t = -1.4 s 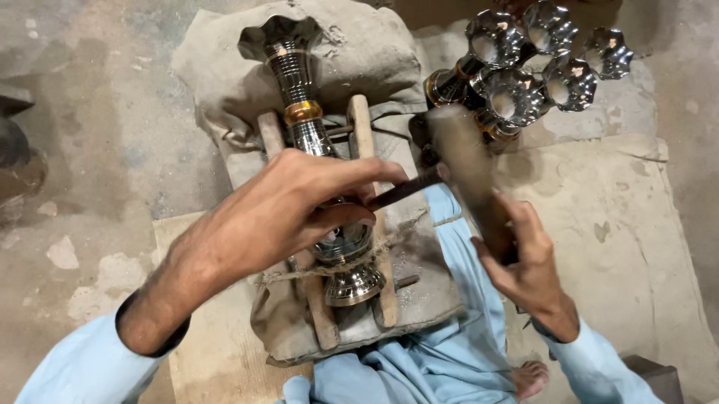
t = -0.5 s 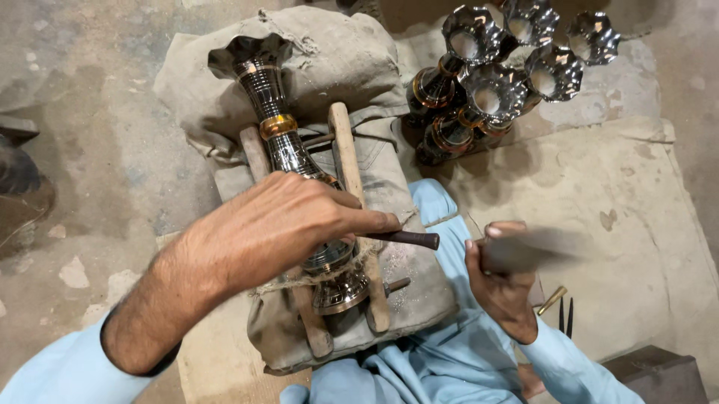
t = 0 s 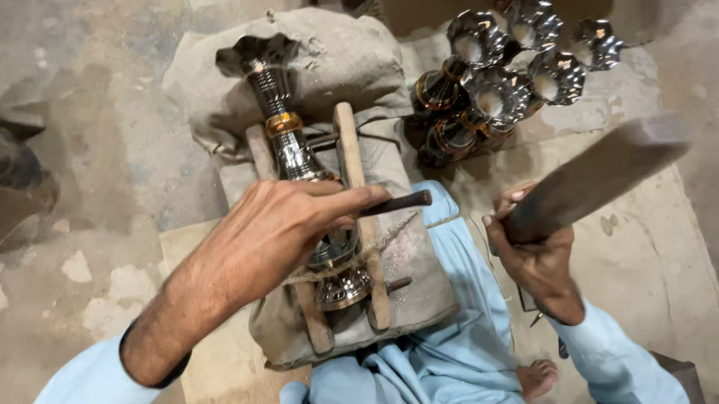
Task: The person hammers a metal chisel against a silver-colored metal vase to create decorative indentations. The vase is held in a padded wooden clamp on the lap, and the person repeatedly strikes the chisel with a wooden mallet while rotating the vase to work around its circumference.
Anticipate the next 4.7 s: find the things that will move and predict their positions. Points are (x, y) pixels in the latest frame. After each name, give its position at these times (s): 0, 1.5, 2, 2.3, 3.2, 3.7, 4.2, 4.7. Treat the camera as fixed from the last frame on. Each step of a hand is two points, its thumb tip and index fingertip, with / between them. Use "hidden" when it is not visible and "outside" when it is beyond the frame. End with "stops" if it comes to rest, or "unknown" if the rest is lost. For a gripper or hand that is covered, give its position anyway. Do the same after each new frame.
dark metal chisel: (389, 205) (290, 178) (312, 175) (331, 174) (375, 197) (392, 235) (239, 196) (268, 228)
flat wooden mallet: (590, 183) (322, 61) (351, 76) (463, 71) (475, 172) (552, 270) (447, 185) (379, 142)
silver metal vase with gold bands: (301, 168) (301, 168) (301, 168) (301, 168) (301, 168) (301, 168) (301, 168) (312, 157)
left hand: (340, 222)/(380, 192) (318, 207)/(280, 163) (327, 211)/(303, 159) (328, 211)/(318, 160) (350, 228)/(370, 183) (316, 241)/(388, 216) (264, 241)/(246, 191) (274, 263)/(268, 213)
right hand: (494, 220)/(509, 208) (466, 97)/(402, 6) (480, 127)/(446, 55) (488, 141)/(466, 75) (496, 199)/(503, 171) (487, 216)/(503, 209) (451, 242)/(437, 180) (389, 207)/(358, 163)

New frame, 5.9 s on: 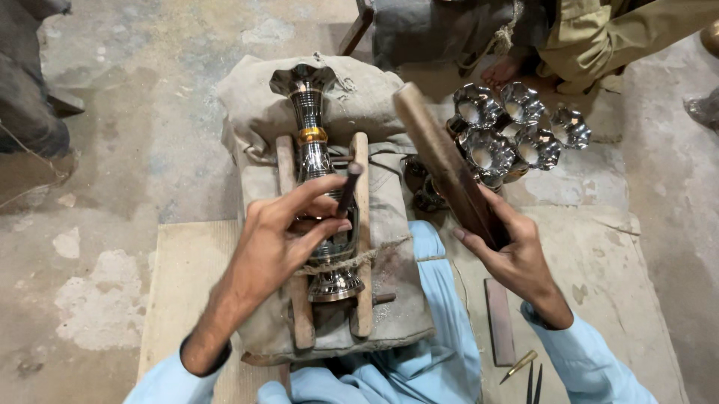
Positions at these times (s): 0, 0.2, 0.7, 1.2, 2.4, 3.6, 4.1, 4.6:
dark metal chisel: (346, 196) (358, 196) (371, 209) (371, 204) (356, 195) (302, 211) (298, 222) (312, 211)
flat wooden mallet: (453, 171) (438, 190) (482, 170) (449, 186) (460, 140) (464, 174) (372, 159) (351, 138)
left hand: (338, 225)/(341, 179) (340, 226)/(355, 180) (343, 236)/(370, 195) (347, 233)/(368, 188) (342, 225)/(345, 184) (327, 222)/(293, 204) (326, 229)/(291, 212) (332, 229)/(303, 201)
right hand: (457, 233)/(471, 183) (452, 236)/(460, 187) (481, 225)/(485, 181) (490, 221)/(491, 171) (501, 198)/(481, 139) (487, 179)/(449, 147) (470, 160)/(388, 105) (470, 165)/(412, 87)

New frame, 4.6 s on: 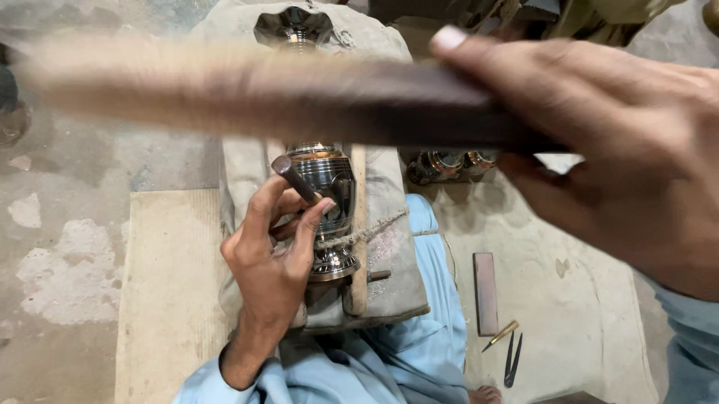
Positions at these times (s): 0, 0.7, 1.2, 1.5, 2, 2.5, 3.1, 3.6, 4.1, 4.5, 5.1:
dark metal chisel: (301, 184) (322, 177) (342, 178) (369, 187) (387, 211) (287, 182) (292, 181) (301, 181) (311, 178) (318, 178) (336, 176)
flat wooden mallet: (359, 101) (419, 130) (454, 119) (483, 139) (455, 209) (448, 187) (343, 79) (390, 86) (414, 92) (426, 113) (445, 125)
left hand: (323, 205)/(292, 173) (325, 208)/(312, 165) (329, 211)/(334, 164) (340, 217)/(363, 170) (341, 232)/(382, 200) (307, 208)/(279, 166) (319, 201)/(281, 169) (323, 202)/(288, 166) (325, 202)/(300, 165) (326, 205)/(304, 169) (337, 208)/(330, 164)
right hand: (497, 143)/(446, 38) (488, 164)/(475, 96) (498, 187)/(502, 121) (502, 210)/(515, 156) (484, 236)/(505, 201) (492, 219)/(475, 166) (461, 89)/(386, 34) (431, 71)/(351, 32) (455, 107)/(378, 37) (479, 125)/(418, 64) (514, 153)/(486, 97)

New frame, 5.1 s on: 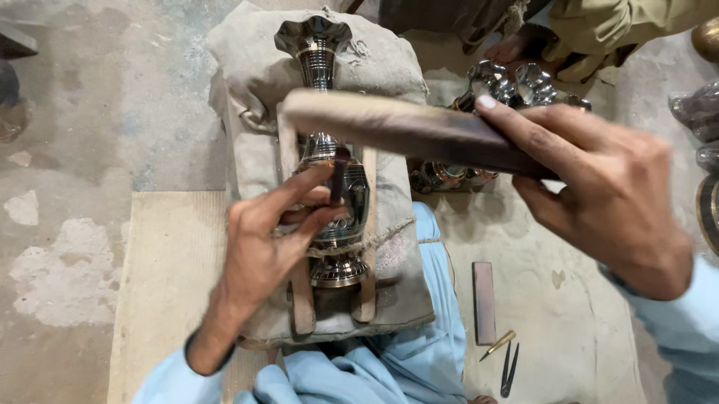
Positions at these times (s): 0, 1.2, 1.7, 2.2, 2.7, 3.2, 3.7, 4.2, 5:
dark metal chisel: (339, 181) (389, 214) (355, 192) (330, 184) (304, 196) (281, 209) (279, 217) (312, 177) (384, 204)
flat wooden mallet: (449, 137) (541, 190) (535, 101) (418, 89) (337, 80) (322, 117) (341, 151) (426, 93) (457, 191)
left hand: (339, 213)/(335, 169) (341, 231)/(387, 199) (339, 219)/(350, 175) (328, 213)/(320, 171) (320, 216)/(294, 181) (317, 221)/(281, 199) (317, 225)/(280, 214) (329, 204)/(308, 163) (340, 223)/(391, 190)
right hand: (513, 167)/(491, 112) (513, 196)/(533, 170) (528, 165)/(526, 119) (501, 136)/(446, 69) (479, 122)/(393, 36) (432, 116)/(334, 93) (408, 140)/(291, 85) (509, 153)/(475, 74) (501, 205)/(513, 167)

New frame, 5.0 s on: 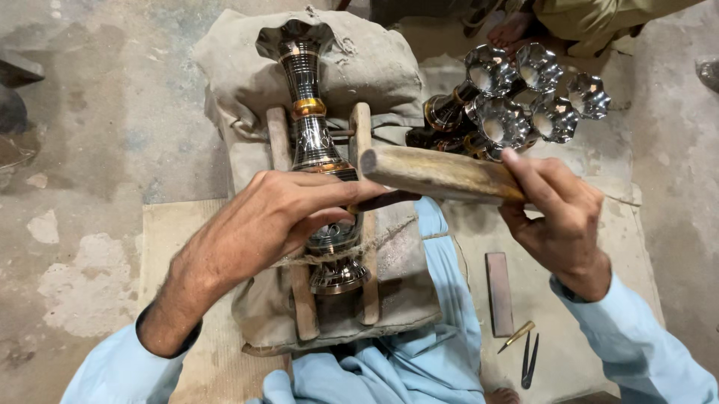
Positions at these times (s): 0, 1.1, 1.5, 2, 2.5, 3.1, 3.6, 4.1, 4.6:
dark metal chisel: (382, 201) (335, 173) (309, 178) (307, 180) (284, 186) (284, 186) (297, 180) (315, 185) (338, 189)
flat wooden mallet: (463, 180) (487, 73) (397, 92) (372, 76) (445, 113) (380, 93) (408, 100) (420, 121) (450, 138)
left hand: (340, 224)/(386, 187) (326, 208)/(325, 160) (325, 209)/(299, 168) (323, 209)/(300, 168) (317, 205)/(275, 175) (315, 205)/(278, 178) (318, 209)/(287, 170) (321, 217)/(308, 170) (327, 222)/(330, 171)
right hand: (513, 190)/(521, 150) (504, 135)/(478, 76) (485, 109)/(421, 39) (484, 116)/(414, 38) (485, 124)/(425, 74) (453, 98)/(377, 43) (488, 134)/(442, 46) (496, 159)/(488, 95) (496, 171)/(500, 118)

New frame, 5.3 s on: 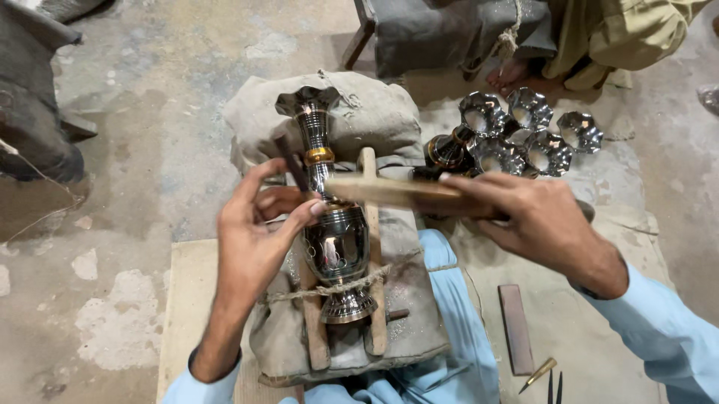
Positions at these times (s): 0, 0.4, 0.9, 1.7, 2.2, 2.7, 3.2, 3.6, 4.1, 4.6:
dark metal chisel: (297, 173) (322, 165) (328, 161) (344, 165) (362, 174) (366, 184) (362, 176) (361, 176) (328, 167) (289, 183)
flat wooden mallet: (449, 196) (457, 174) (435, 102) (443, 116) (452, 149) (467, 174) (487, 123) (460, 146) (428, 96) (344, 79)
left hand: (314, 207)/(288, 164) (330, 202)/(315, 158) (334, 202)/(321, 156) (341, 207)/(338, 160) (348, 213)/(354, 165) (348, 216)/(364, 171) (345, 215)/(359, 164) (344, 213)/(356, 165) (333, 205)/(321, 156) (317, 210)/(285, 175)
right hand: (472, 221)/(448, 169) (480, 196)/(442, 148) (492, 141)/(444, 70) (497, 163)/(462, 98) (504, 187)/(486, 125) (502, 205)/(494, 154) (508, 184)/(503, 132) (507, 171)/(488, 111) (481, 123)/(439, 61) (385, 71)/(340, 31)

